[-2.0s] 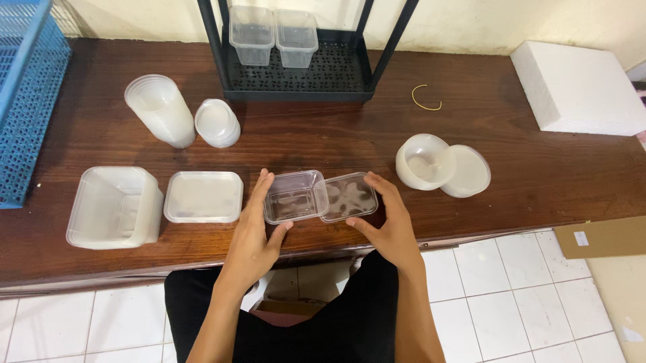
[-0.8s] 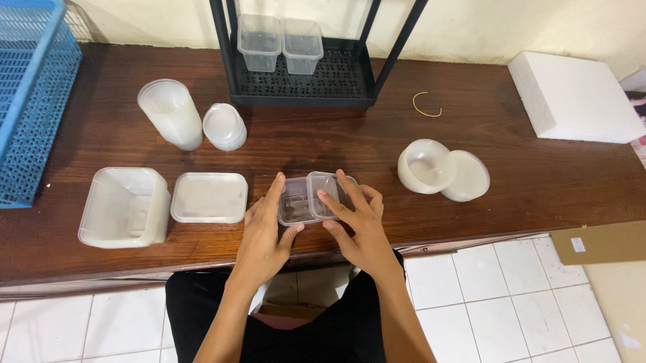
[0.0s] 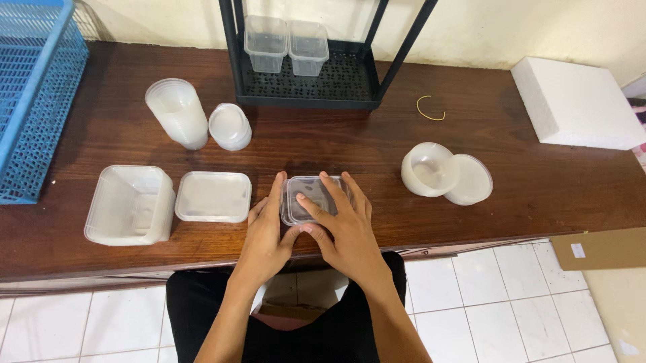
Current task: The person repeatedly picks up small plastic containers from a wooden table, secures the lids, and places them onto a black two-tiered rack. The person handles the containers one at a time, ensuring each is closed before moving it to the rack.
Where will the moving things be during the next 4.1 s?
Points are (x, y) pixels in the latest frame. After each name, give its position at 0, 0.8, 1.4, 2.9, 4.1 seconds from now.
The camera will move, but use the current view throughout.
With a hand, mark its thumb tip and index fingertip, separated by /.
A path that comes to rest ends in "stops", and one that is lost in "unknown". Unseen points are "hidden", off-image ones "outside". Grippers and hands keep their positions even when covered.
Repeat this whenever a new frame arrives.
clear rectangular plastic lid: (316, 199) (311, 199) (313, 199) (312, 205) (313, 212)
left hand: (301, 230)/(280, 175) (288, 209)/(278, 180) (293, 210)/(278, 178) (314, 232)/(284, 174) (314, 236)/(294, 179)
right hand: (304, 227)/(298, 202) (295, 230)/(290, 204) (319, 222)/(330, 182) (333, 221)/(335, 177) (350, 200)/(333, 196)

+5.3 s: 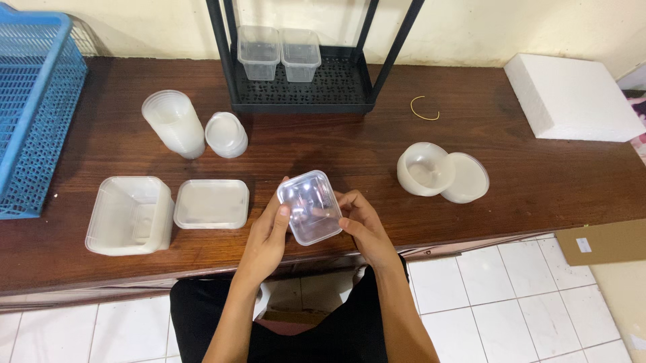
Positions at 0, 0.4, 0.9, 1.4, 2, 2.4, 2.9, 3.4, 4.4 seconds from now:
clear rectangular plastic container: (311, 208) (312, 206) (318, 200) (317, 199) (307, 186) (306, 184) (309, 186) (310, 185) (324, 185)
clear rectangular plastic lid: (311, 207) (312, 205) (318, 198) (317, 198) (308, 184) (306, 182) (309, 184) (309, 183) (324, 182)
left hand: (285, 204)/(288, 182) (289, 207)/(291, 181) (299, 215)/(295, 184) (294, 206)/(291, 184) (293, 204)/(284, 176) (303, 206)/(287, 169) (310, 206)/(270, 165) (314, 217)/(283, 171) (303, 197)/(306, 179)
right hand: (341, 219)/(339, 210) (340, 215)/(338, 212) (342, 204)/(339, 194) (339, 197)/(336, 175) (343, 186)/(336, 184) (338, 191)/(334, 191) (331, 203)/(327, 177) (340, 193)/(334, 189) (348, 190)/(346, 172)

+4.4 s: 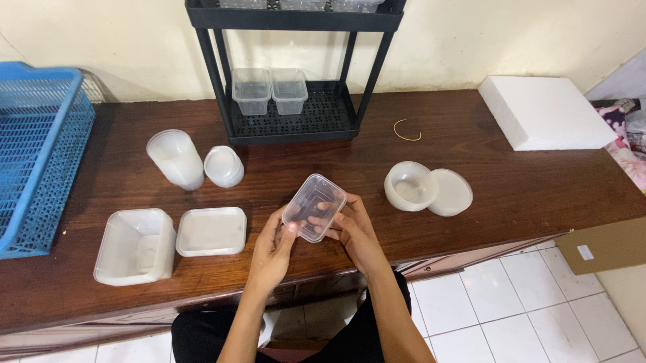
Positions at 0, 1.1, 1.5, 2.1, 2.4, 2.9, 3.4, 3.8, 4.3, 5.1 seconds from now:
clear rectangular plastic container: (314, 209) (333, 110) (326, 97) (324, 88) stops
clear rectangular plastic lid: (314, 207) (333, 106) (326, 94) (323, 83) stops
left hand: (294, 222)/(297, 204) (325, 109)/(311, 110) (323, 101)/(314, 94) (317, 98)/(315, 102) (317, 104)/(307, 99) (317, 109)/(308, 100) (309, 200)/(311, 182) (274, 249)/(267, 229) (163, 263)/(66, 274) (148, 260)/(48, 270)
right hand: (336, 212)/(334, 195) (326, 129)/(353, 112) (321, 112)/(343, 94) (322, 104)/(340, 89) (320, 106)/(340, 88) (319, 112)/(340, 89) (309, 207)/(313, 191) (272, 242)/(269, 207) (212, 261)/(220, 204) (207, 259)/(217, 205)

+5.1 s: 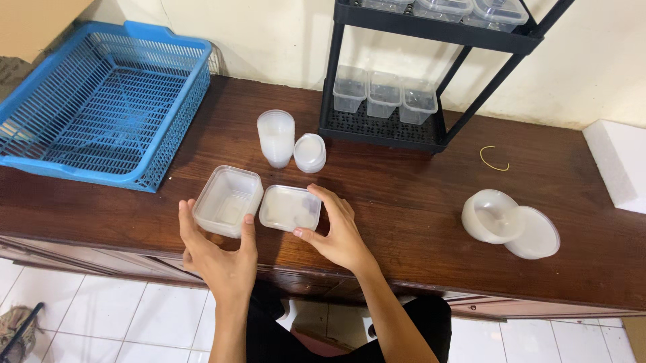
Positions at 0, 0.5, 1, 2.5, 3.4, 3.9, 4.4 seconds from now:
clear rectangular plastic container: (227, 201) (227, 187) (366, 223) (360, 231) (362, 235) stops
clear rectangular plastic lid: (290, 208) (301, 207) (412, 234) (416, 243) (410, 231) (394, 239) (377, 235)
left hand: (251, 220)/(179, 205) (254, 214)/(181, 195) (366, 246)/(347, 202) (366, 252)/(351, 205) (363, 257)/(347, 203) (365, 259)/(352, 207) (362, 259)/(353, 207)
right hand: (292, 234)/(310, 188) (307, 231)/(324, 185) (410, 260)/(431, 223) (416, 268)/(440, 216) (414, 257)/(402, 217) (381, 273)/(385, 228) (366, 269)/(367, 227)

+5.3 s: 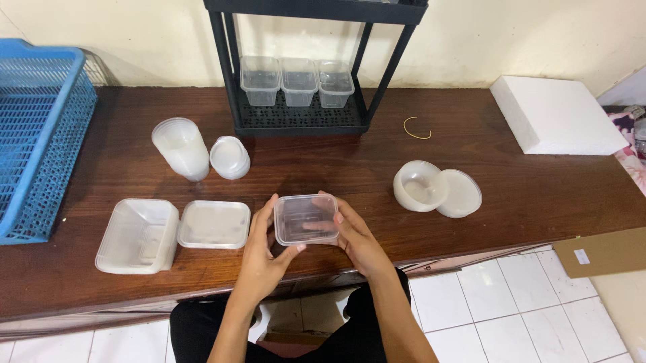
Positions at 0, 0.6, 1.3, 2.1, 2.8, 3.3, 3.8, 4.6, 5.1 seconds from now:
clear rectangular plastic container: (306, 221) (307, 221) (306, 223) (307, 225) (308, 230) (309, 233) (310, 236) stops
clear rectangular plastic lid: (306, 219) (307, 220) (306, 222) (307, 225) (308, 231) (309, 235) (310, 238) stops
left hand: (305, 250)/(277, 194) (287, 235)/(282, 205) (302, 249)/(285, 205) (283, 233)/(285, 208) (277, 227)/(287, 214) (278, 214)/(287, 219) (283, 216)/(287, 221) (294, 225)/(297, 224) (289, 223)/(294, 219)
right hand: (338, 212)/(322, 195) (330, 234)/(324, 193) (313, 247)/(319, 198) (331, 228)/(319, 201) (335, 218)/(317, 211) (338, 217)/(317, 211) (336, 213)/(320, 217) (329, 219)/(317, 221) (338, 214)/(312, 215)

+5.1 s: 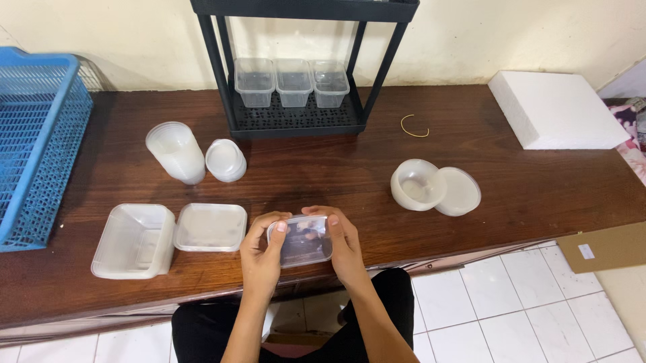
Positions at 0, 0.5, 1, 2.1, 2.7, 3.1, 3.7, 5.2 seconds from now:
clear rectangular plastic container: (301, 239) (303, 240) (301, 240) (299, 236) (302, 228) (305, 225) (307, 231) (302, 253)
clear rectangular plastic lid: (301, 241) (303, 245) (301, 248) (299, 249) (303, 238) (307, 231) (309, 236) (302, 256)
left hand: (284, 224)/(289, 220) (296, 233)/(297, 228) (291, 233)/(292, 229) (294, 232)/(287, 213) (291, 231)/(286, 210) (294, 239)/(284, 207) (290, 233)/(287, 211) (278, 224)/(290, 217)
right hand: (332, 215)/(307, 216) (330, 219)/(315, 226) (310, 236)/(309, 236) (305, 225)/(302, 220) (326, 215)/(318, 215) (334, 215)/(319, 211) (331, 216)/(319, 211) (313, 218)/(302, 226)

